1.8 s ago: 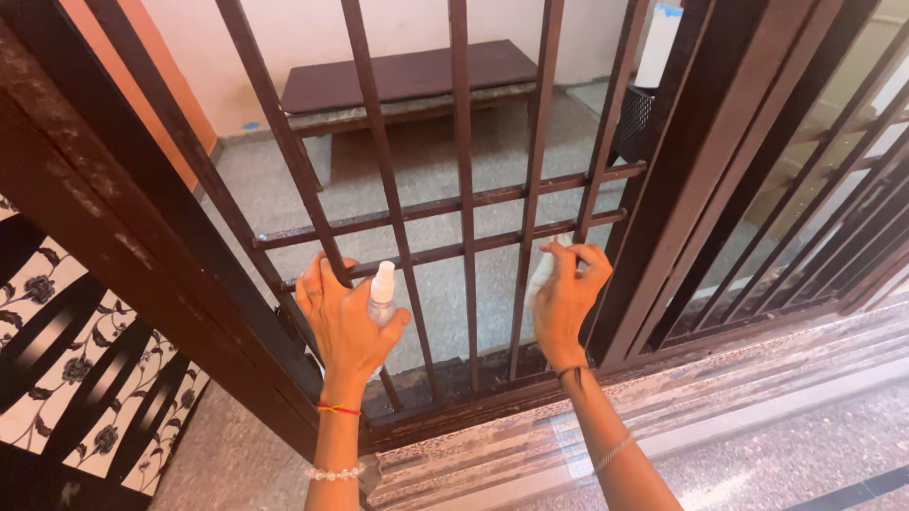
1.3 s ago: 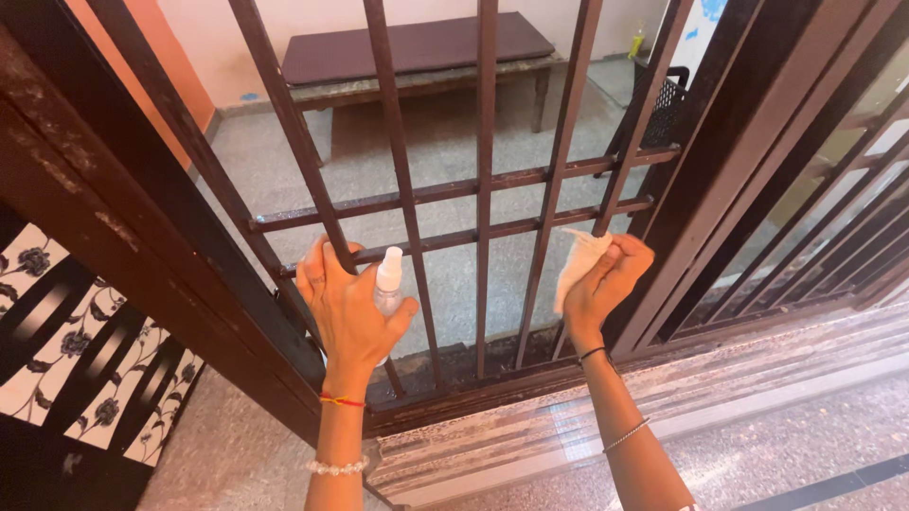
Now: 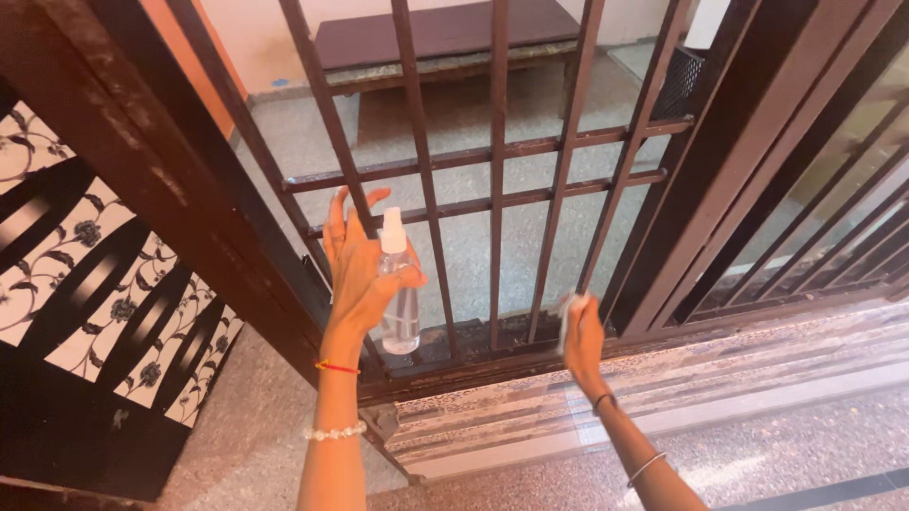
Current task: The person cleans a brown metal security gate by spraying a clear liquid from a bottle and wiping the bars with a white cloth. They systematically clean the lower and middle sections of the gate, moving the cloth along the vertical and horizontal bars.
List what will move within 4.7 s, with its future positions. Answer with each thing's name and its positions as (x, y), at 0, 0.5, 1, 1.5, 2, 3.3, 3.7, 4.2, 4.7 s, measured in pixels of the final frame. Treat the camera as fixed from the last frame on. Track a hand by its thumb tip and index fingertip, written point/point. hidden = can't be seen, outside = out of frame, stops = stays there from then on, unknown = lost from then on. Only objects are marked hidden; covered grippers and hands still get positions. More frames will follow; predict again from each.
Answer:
clear spray bottle: (398, 284) (382, 279) (369, 255) (396, 275) (387, 277) (386, 271) (391, 274) (397, 269) (400, 269)
white cloth: (568, 315) (587, 267) (576, 308) (608, 280) (672, 286) (605, 331) (612, 341) (481, 366) (404, 406)
left hand: (425, 287)/(414, 272) (414, 271)/(402, 253) (406, 245)/(379, 248) (428, 282)/(418, 257) (415, 272)/(403, 259) (415, 272)/(402, 251) (415, 277)/(402, 253) (423, 271)/(408, 250) (425, 272)/(410, 248)
right hand: (576, 301)/(572, 296) (590, 262)/(593, 251) (582, 297)/(587, 292) (609, 276)/(622, 264) (662, 290)/(675, 268) (599, 341)/(613, 332) (585, 358)/(577, 329) (441, 399)/(447, 377) (407, 401)/(402, 375)

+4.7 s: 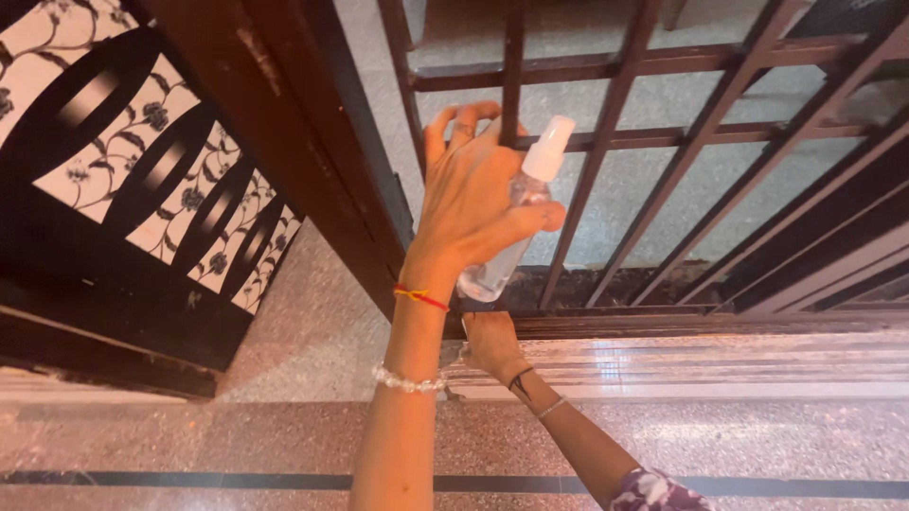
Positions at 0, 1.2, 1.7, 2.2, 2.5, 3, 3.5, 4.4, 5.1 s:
clear spray bottle: (516, 216) (522, 206) (521, 197) (525, 201) (530, 206) (518, 203) (523, 206) (506, 210) (509, 206)
white cloth: (466, 349) hidden (656, 320) (556, 311) (592, 315) (656, 323) (589, 314) (708, 332) (694, 292)
left hand: (550, 224)/(531, 189) (557, 214)/(534, 180) (560, 202)/(532, 172) (564, 205)/(532, 178) (567, 208)/(538, 180) (555, 205)/(528, 178) (558, 211)/(533, 187) (537, 214)/(517, 181) (546, 212)/(522, 183)
right hand: (470, 344)/(467, 317) (478, 357)/(481, 314) (656, 345)/(662, 303) (510, 317)/(525, 288) (479, 356)/(478, 308) (640, 344)/(664, 293) (526, 341)/(554, 334) (705, 351)/(720, 324) (684, 316)/(681, 274)

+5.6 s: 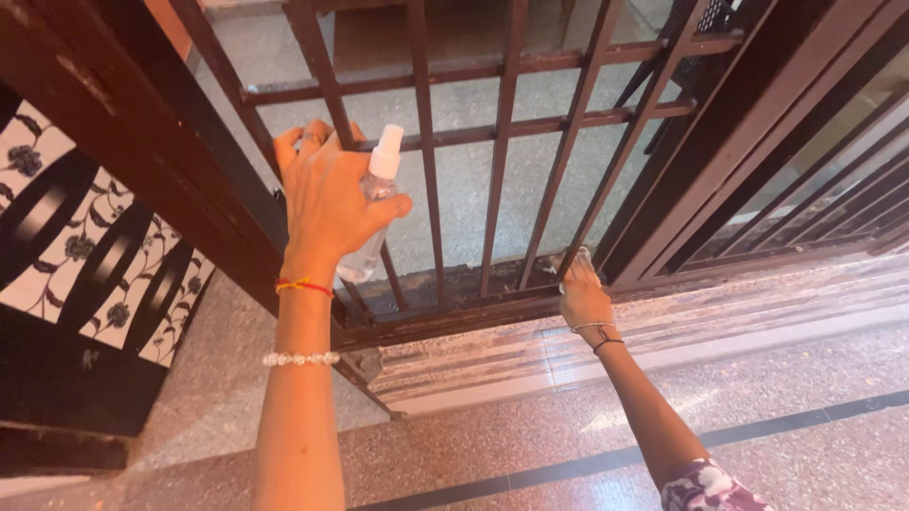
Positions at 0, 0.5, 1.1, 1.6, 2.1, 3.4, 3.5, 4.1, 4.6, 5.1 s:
clear spray bottle: (374, 206) (375, 209) (371, 206) (382, 203) (381, 212) (381, 216) (380, 215) (387, 219) stops
white cloth: (579, 263) (577, 262) (591, 298) (552, 266) (550, 292) (544, 288) (538, 276) (541, 306) (507, 273) (509, 300)
left hand: (404, 208)/(382, 186) (407, 214)/(383, 186) (400, 208)/(376, 187) (413, 207)/(389, 181) (413, 217)/(390, 193) (407, 214)/(384, 207) (408, 216)/(387, 204) (414, 210)/(389, 202) (417, 219)/(392, 203) (417, 219)/(396, 199)
right hand: (572, 288)/(555, 259) (571, 286)/(552, 263) (586, 321)/(596, 288) (542, 287)/(526, 259) (550, 319)/(531, 282) (545, 317)/(525, 283) (534, 297)/(521, 268) (546, 327)/(536, 290) (495, 289)/(494, 269) (506, 335)/(492, 290)

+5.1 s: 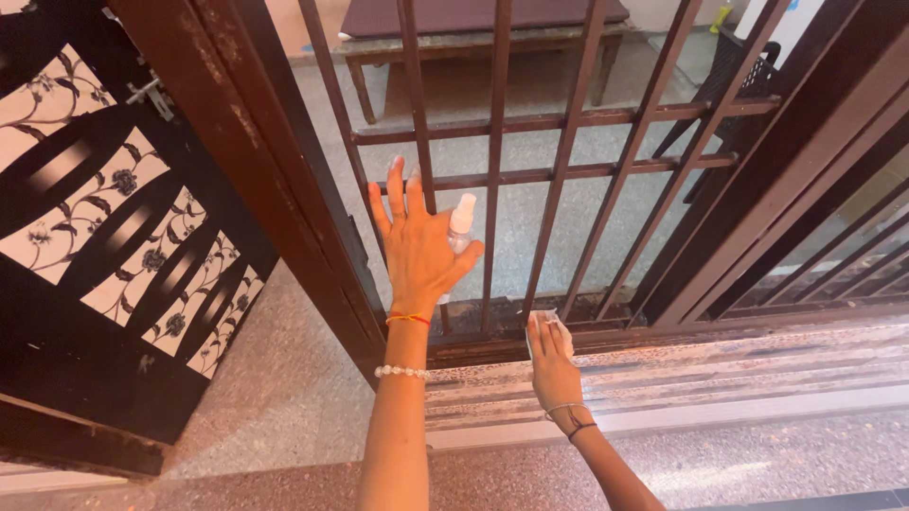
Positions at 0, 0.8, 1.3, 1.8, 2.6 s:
white cloth: (548, 329) (555, 341) (514, 318) (519, 329) (514, 339)
right hand: (543, 363)/(532, 318) (556, 378)/(546, 327) (514, 346)/(497, 309) (515, 360)/(501, 319) (514, 370)/(500, 325)

